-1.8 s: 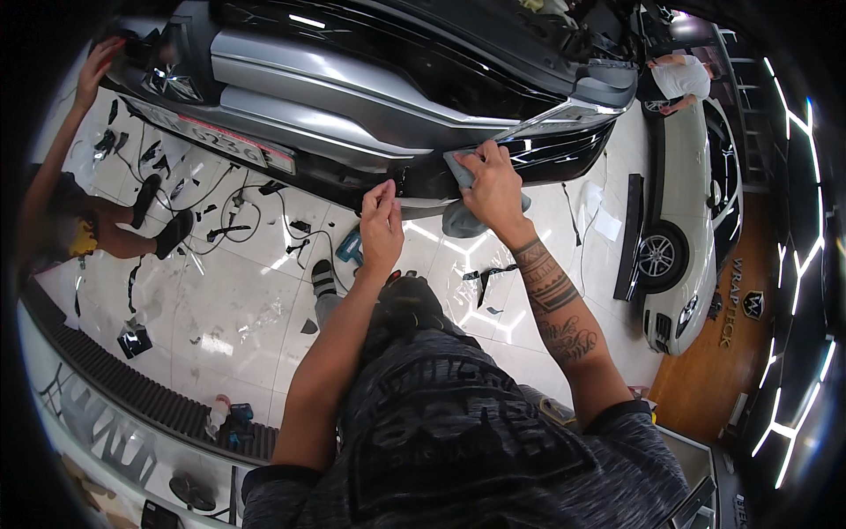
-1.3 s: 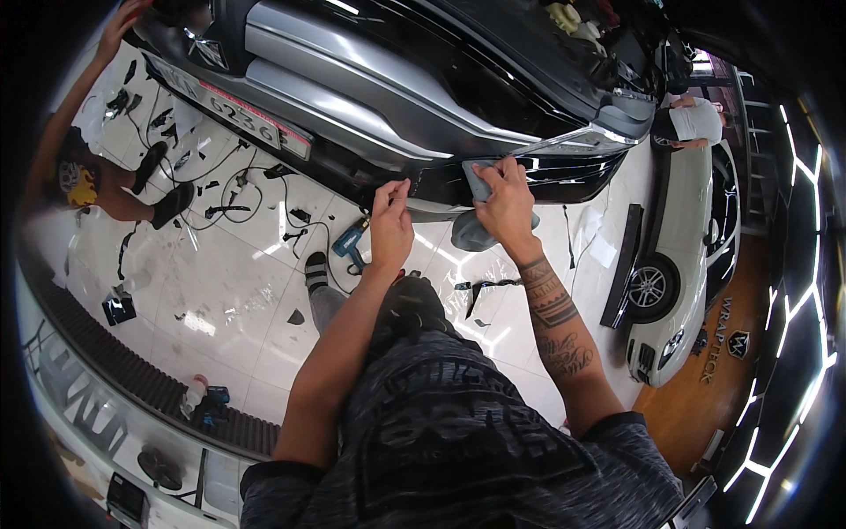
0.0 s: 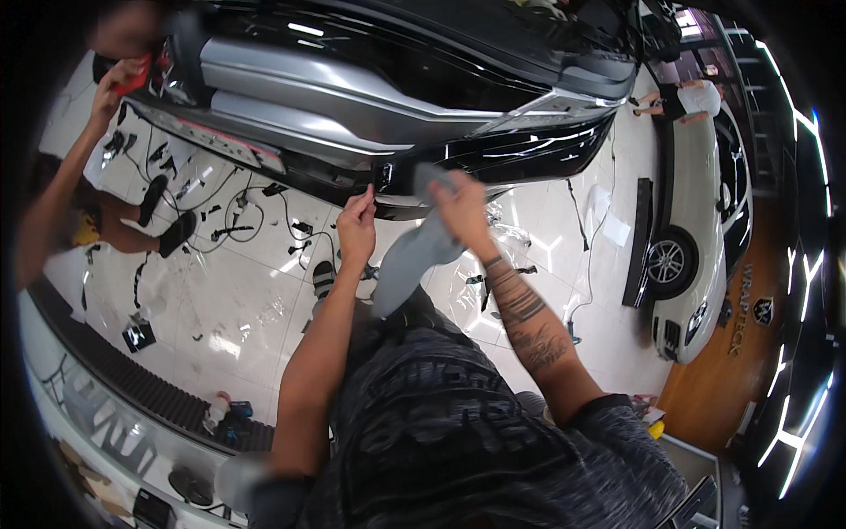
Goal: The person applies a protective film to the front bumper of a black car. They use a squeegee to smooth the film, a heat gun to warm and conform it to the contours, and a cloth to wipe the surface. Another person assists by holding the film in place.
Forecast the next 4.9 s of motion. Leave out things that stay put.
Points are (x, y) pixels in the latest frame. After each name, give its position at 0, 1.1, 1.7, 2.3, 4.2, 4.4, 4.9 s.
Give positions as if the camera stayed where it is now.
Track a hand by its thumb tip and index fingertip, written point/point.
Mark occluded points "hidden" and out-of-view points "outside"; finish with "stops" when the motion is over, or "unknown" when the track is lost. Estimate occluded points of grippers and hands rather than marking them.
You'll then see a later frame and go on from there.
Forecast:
grey microfiber cloth: (420, 241) (451, 198) (425, 183) (458, 163) (446, 170) (477, 156) (490, 155)
left hand: (371, 206)/(373, 185) (404, 203)/(421, 210) (412, 192)/(427, 210) (437, 175)/(454, 196) (438, 171)/(457, 191) (473, 158)/(485, 177) (487, 163)/(498, 176)
right hand: (432, 188)/(438, 183) (414, 205)/(417, 181) (416, 199)/(421, 178) (442, 179)/(450, 169) (443, 179)/(448, 167) (471, 162)/(473, 152) (488, 165)/(486, 149)

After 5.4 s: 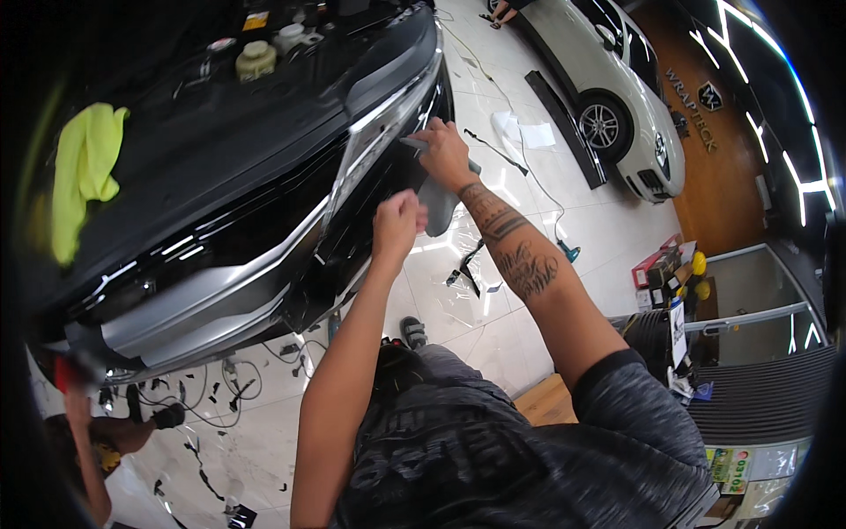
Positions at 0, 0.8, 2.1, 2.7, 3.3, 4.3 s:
grey microfiber cloth: (438, 196) (461, 163) (474, 511) (480, 438) (446, 343) (414, 371)
left hand: (417, 196)/(422, 199) (417, 415)/(404, 413) (479, 501)/(461, 481) (482, 411)/(458, 416) (453, 358)/(414, 331) (369, 351)/(373, 357)
right hand: (428, 152)/(415, 143) (420, 170)/(414, 151) (504, 499)/(469, 495) (573, 304)/(540, 310) (450, 347)/(429, 334) (406, 356)/(403, 356)

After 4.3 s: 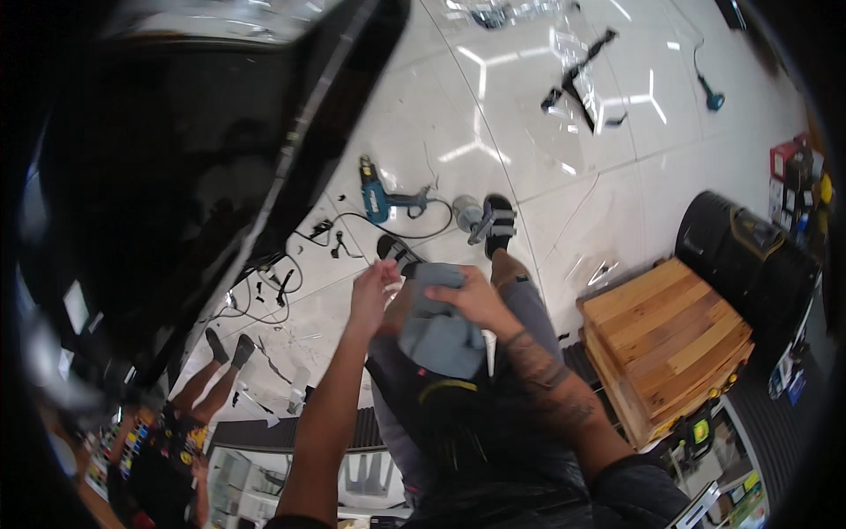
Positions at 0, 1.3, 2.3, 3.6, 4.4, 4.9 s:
grey microfiber cloth: (440, 324) (529, 279) (507, 294) (468, 329) (227, 371) (213, 369)
teal Makita heat gun: (377, 197) (373, 451) (330, 467) (330, 475) (334, 469) (330, 462)
left hand: (378, 262)/(390, 266) (436, 481)/(399, 468) (393, 502)/(330, 473) (376, 511)/(326, 479) (350, 492)/(344, 478) (346, 488)/(341, 473)
right hand: (425, 296)/(425, 285) (545, 250)/(524, 254) (521, 270)/(504, 268) (474, 302)/(460, 286) (235, 393)/(207, 392) (208, 385)/(210, 395)

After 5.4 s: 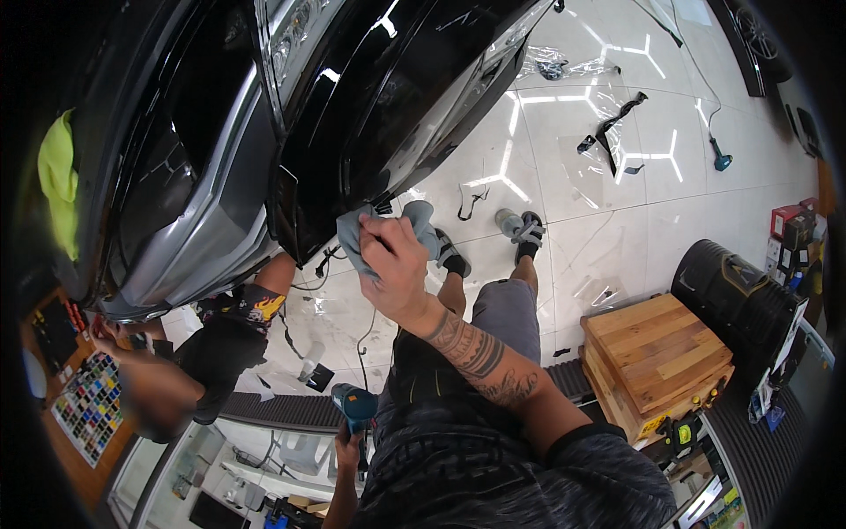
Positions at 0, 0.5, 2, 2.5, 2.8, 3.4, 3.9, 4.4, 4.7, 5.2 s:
grey microfiber cloth: (383, 230) (383, 255) (366, 251) (406, 243) (474, 200) (400, 220) (440, 253) (376, 227) (376, 215) (451, 180)
right hand: (365, 255)/(364, 242) (369, 275)/(369, 244) (362, 261)/(366, 236) (379, 231)/(375, 217) (398, 225)/(389, 209) (374, 230)/(373, 212) (357, 271)/(354, 259) (374, 241)/(380, 221) (377, 233)/(380, 212) (383, 230)/(384, 211)

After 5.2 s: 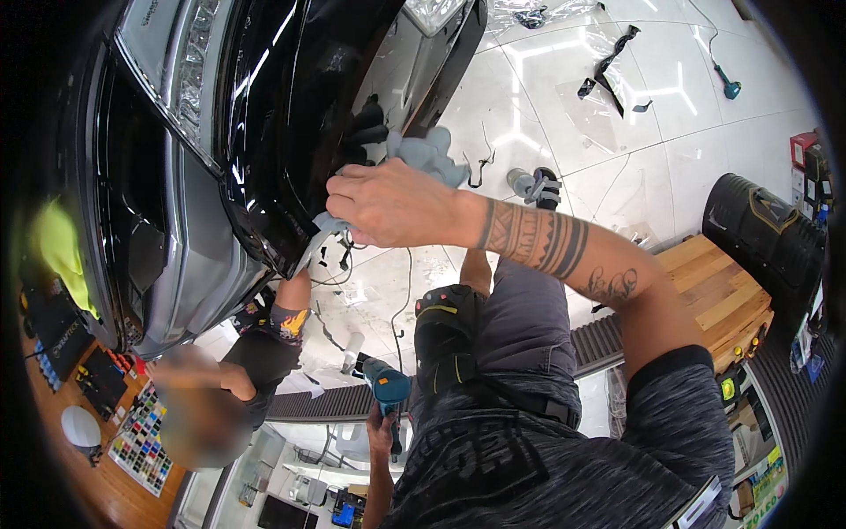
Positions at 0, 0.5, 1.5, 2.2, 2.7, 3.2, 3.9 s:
grey microfiber cloth: (416, 161) (557, 202) (660, 224) (633, 253) (602, 233) (403, 224) (414, 198)
teal Makita heat gun: (385, 382) (383, 386) (464, 308) (451, 294) (457, 308) (406, 359) (390, 358)
left hand: (393, 414)/(389, 400) (396, 428)/(387, 412) (501, 367)/(457, 350) (462, 360)/(425, 329) (462, 373)/(428, 339) (415, 404)/(391, 377) (397, 401)/(381, 379)
right hand: (357, 230)/(352, 210) (541, 195)/(542, 178) (649, 209)/(652, 203) (623, 240)/(629, 232) (588, 218)/(591, 203) (375, 256)/(356, 227) (386, 215)/(373, 193)

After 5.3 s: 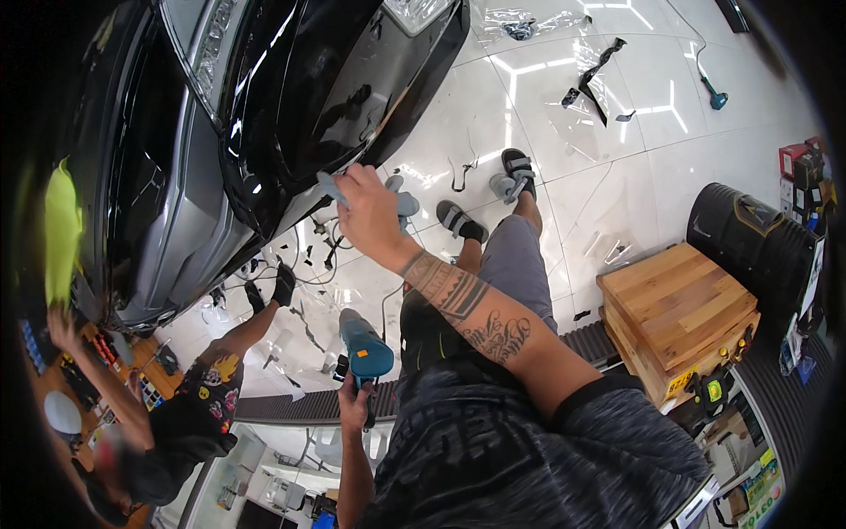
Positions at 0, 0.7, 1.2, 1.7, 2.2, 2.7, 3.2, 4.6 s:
grey microfiber cloth: (375, 196) (373, 201) (387, 181) (388, 196) (392, 179) (385, 200) (358, 214) (373, 201)
teal Makita heat gun: (365, 348) (363, 348) (358, 347) (356, 349) (356, 345) (356, 350) (359, 352) (329, 332)
left hand: (367, 384)/(362, 366) (367, 383)/(365, 370) (365, 383)/(364, 376) (364, 386)/(362, 378) (362, 383)/(361, 377) (363, 386)/(363, 380) (364, 385)/(364, 380) (323, 358)/(325, 348)
right hand: (346, 200)/(338, 179) (344, 203)/(338, 182) (364, 181)/(363, 163) (356, 195)/(350, 174) (370, 189)/(363, 169) (368, 210)/(360, 188) (359, 161)/(355, 160) (345, 212)/(350, 185)

